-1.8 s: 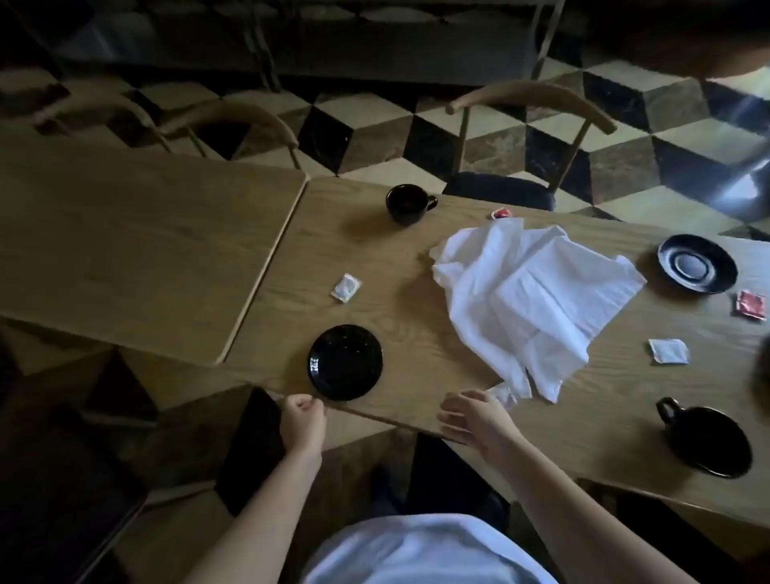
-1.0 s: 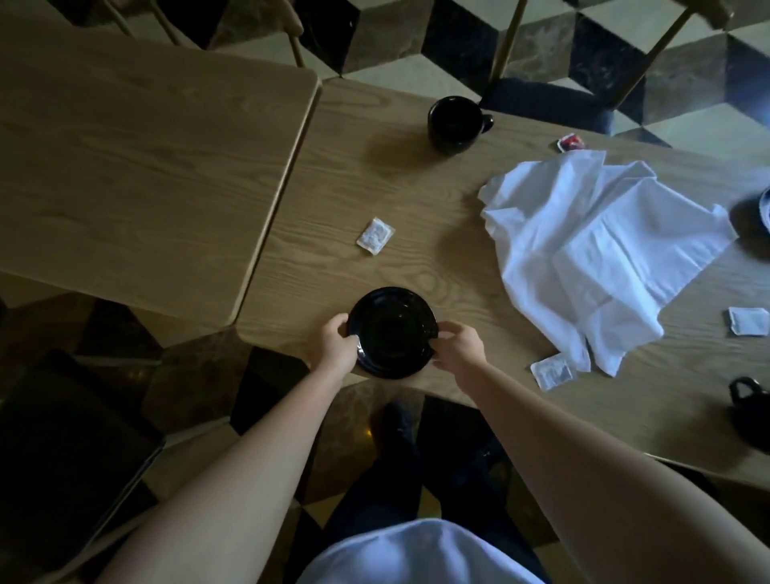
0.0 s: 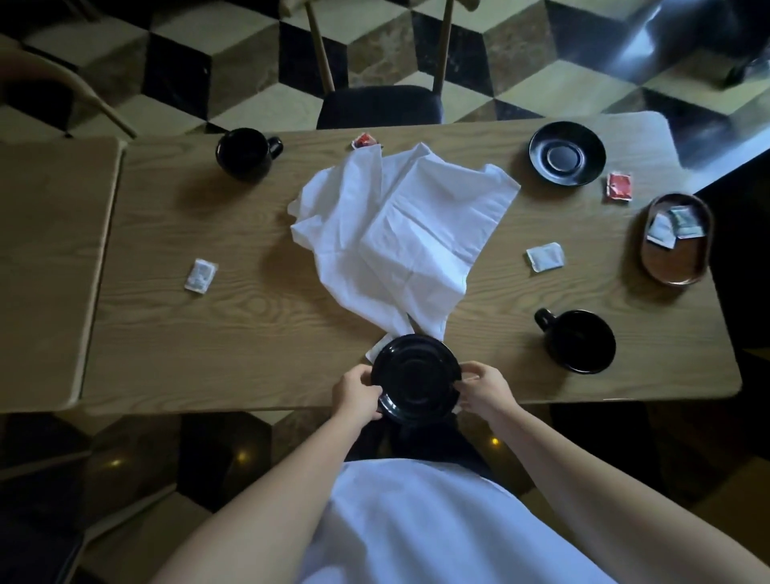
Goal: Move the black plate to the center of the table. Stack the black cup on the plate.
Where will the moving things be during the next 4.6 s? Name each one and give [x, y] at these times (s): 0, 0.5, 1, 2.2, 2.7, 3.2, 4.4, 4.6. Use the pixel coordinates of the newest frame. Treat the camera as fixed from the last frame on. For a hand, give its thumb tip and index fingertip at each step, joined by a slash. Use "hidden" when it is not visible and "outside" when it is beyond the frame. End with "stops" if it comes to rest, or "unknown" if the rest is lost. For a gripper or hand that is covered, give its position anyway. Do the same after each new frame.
glossy black saucer: [416, 379] [406, 369] [409, 368] [400, 358] stops
matte black saucer: [567, 154] [567, 154] [567, 154] [567, 154] [558, 167] [462, 125] [392, 147] [393, 141]
left hand: [375, 390]/[383, 379] [367, 378]/[373, 362] [371, 377]/[370, 362] [509, 171]/[517, 164] [534, 152]/[532, 144] [431, 129]/[435, 110] [359, 149]/[361, 142] [353, 130]/[348, 129]
right hand: [460, 388]/[452, 375] [449, 379]/[440, 366] [451, 382]/[444, 368] [579, 204]/[577, 196] [593, 172]/[591, 182] [499, 133]/[498, 133] [420, 151]/[427, 162] [427, 143]/[438, 158]

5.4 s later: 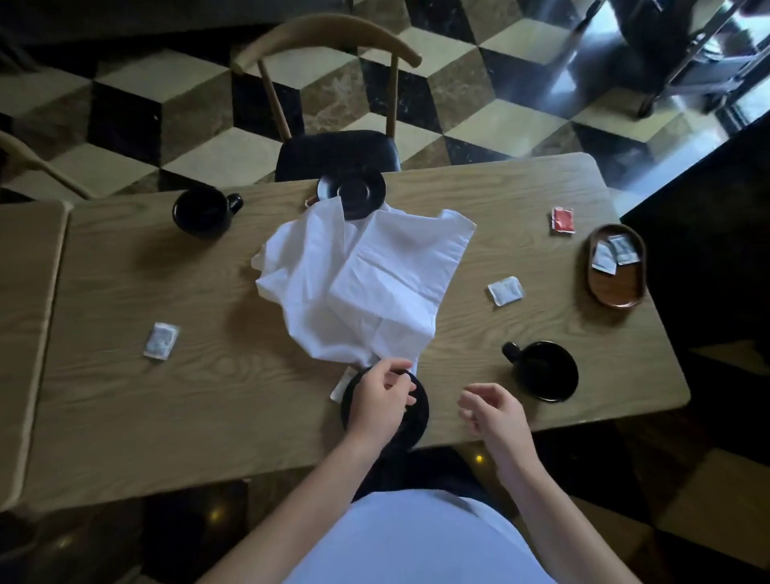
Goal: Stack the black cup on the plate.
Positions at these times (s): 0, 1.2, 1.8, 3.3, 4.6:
black cup: [546, 371] [529, 369] [417, 435] [386, 414] hidden
black cup: [202, 212] [202, 212] [202, 212] [202, 212] [219, 211]
left hand: [404, 379]/[414, 368] [524, 364]/[505, 341] [395, 449]/[382, 434] [358, 403]/[348, 399] [209, 223]/[202, 228]
right hand: [463, 396]/[463, 393] [557, 385]/[551, 371] [449, 435]/[436, 422] [400, 401]/[410, 402] [242, 204]/[255, 191]

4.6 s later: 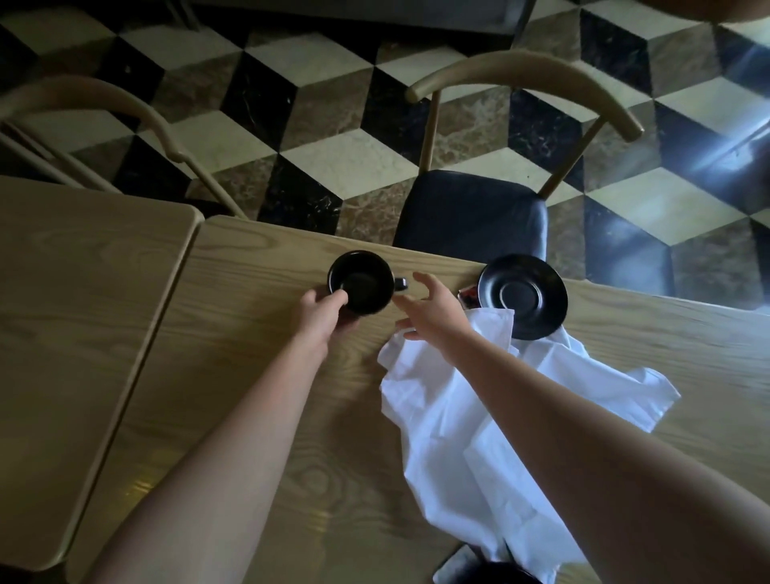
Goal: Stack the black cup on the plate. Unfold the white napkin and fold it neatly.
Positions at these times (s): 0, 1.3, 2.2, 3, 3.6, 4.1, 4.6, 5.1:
black cup: [361, 283] [532, 287] stops
white cloth napkin: [577, 421] [577, 421] [577, 421] [577, 421] [620, 451] [663, 483] [560, 520] outside
left hand: [346, 297]/[332, 293] [509, 293]/[503, 299] [458, 404]/[462, 406] [508, 438]/[490, 416] [618, 534]/[587, 503] [565, 527]/[593, 533] [557, 559]/[490, 495] outside
right hand: [397, 296]/[411, 275] [548, 304]/[541, 300] [583, 418]/[580, 416] [603, 493]/[622, 493] [690, 487]/[697, 491] outside outside unknown

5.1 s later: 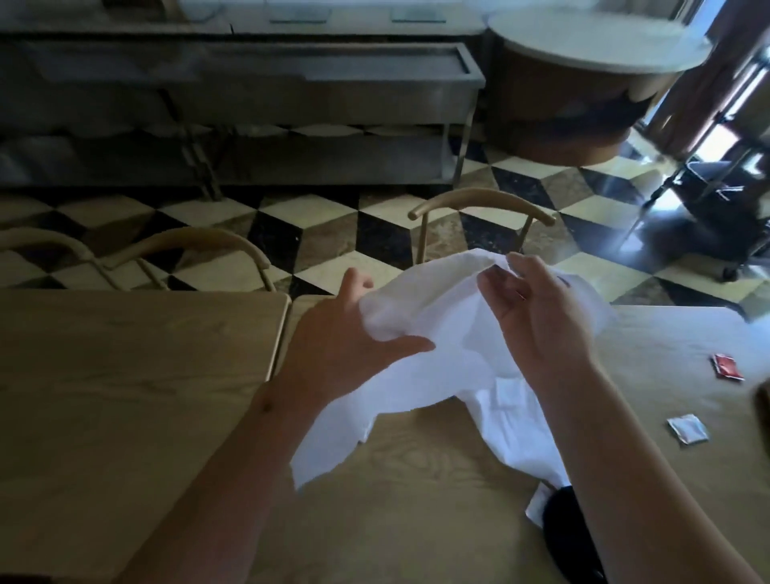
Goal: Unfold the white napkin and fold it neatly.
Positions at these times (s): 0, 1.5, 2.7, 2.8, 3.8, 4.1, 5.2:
white cloth napkin: [427, 337] [353, 346] [345, 400] [348, 418] [347, 389] [357, 370] [358, 375]
left hand: [435, 344]/[375, 295] [277, 279]/[301, 278] [247, 469]/[248, 472] [244, 491]/[246, 494] [250, 383]/[249, 383] [270, 351]/[271, 352] [279, 337]/[278, 343]
right hand: [502, 256]/[511, 268] [422, 299]/[416, 296] [433, 472]/[438, 472] [433, 494]/[437, 492] [449, 390]/[448, 388] [441, 348]/[440, 353] [432, 333]/[433, 340]

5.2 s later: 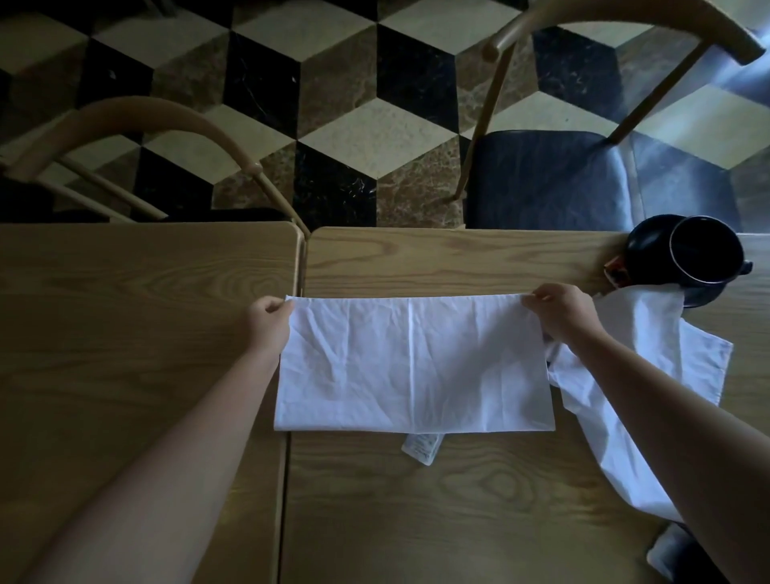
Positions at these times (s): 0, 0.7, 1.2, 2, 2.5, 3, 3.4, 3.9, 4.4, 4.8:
white cloth napkin: [413, 365] [412, 363] [412, 364] [412, 365] [390, 315] [413, 391] [410, 415] [402, 426] [405, 361] [406, 339]
left hand: [292, 303]/[292, 312] [385, 415]/[379, 433] [306, 405]/[305, 420] [535, 412]/[541, 436] [428, 333]/[435, 325] [364, 406]/[372, 389] [354, 537]/[343, 524] [333, 519]/[328, 490] [334, 327]/[331, 323] [347, 278]/[346, 284]
right hand: [526, 298]/[528, 311] [406, 432]/[403, 427] [512, 432]/[509, 436] [485, 327]/[492, 304] [426, 227]/[428, 233] [503, 398]/[496, 413] [473, 554]/[473, 559] [476, 524]/[474, 492] [471, 327]/[471, 338] [461, 279]/[467, 293]

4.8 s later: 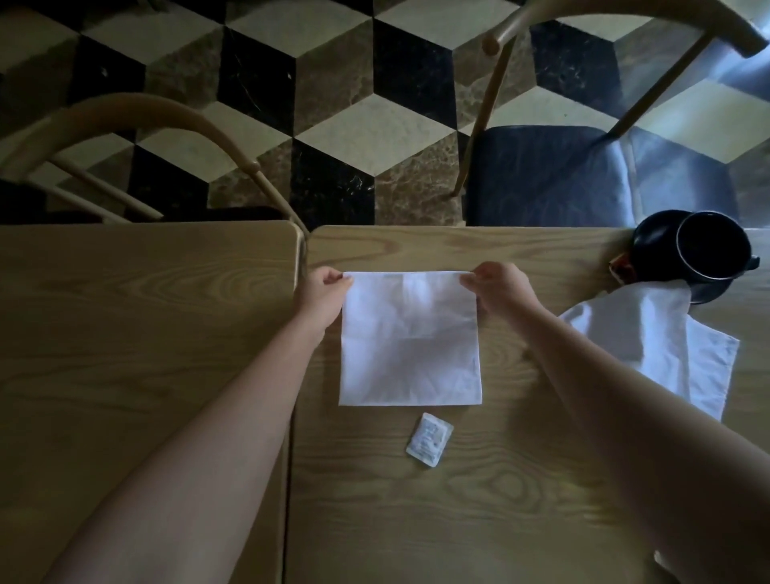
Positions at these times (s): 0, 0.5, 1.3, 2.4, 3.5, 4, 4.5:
white cloth napkin: [410, 338] [408, 333] [408, 337] [420, 436] [419, 389] stops
left hand: [349, 277]/[348, 283] [390, 363]/[389, 371] [346, 378]/[349, 390] [352, 490]/[355, 500] [422, 430]/[420, 433] [400, 411]/[396, 422] [352, 408]/[350, 419]
right hand: [465, 277]/[471, 291] [400, 377]/[398, 378] [468, 384]/[458, 387] [488, 493]/[504, 507] [435, 439]/[423, 437] [417, 429]/[408, 428] [468, 412]/[466, 418]

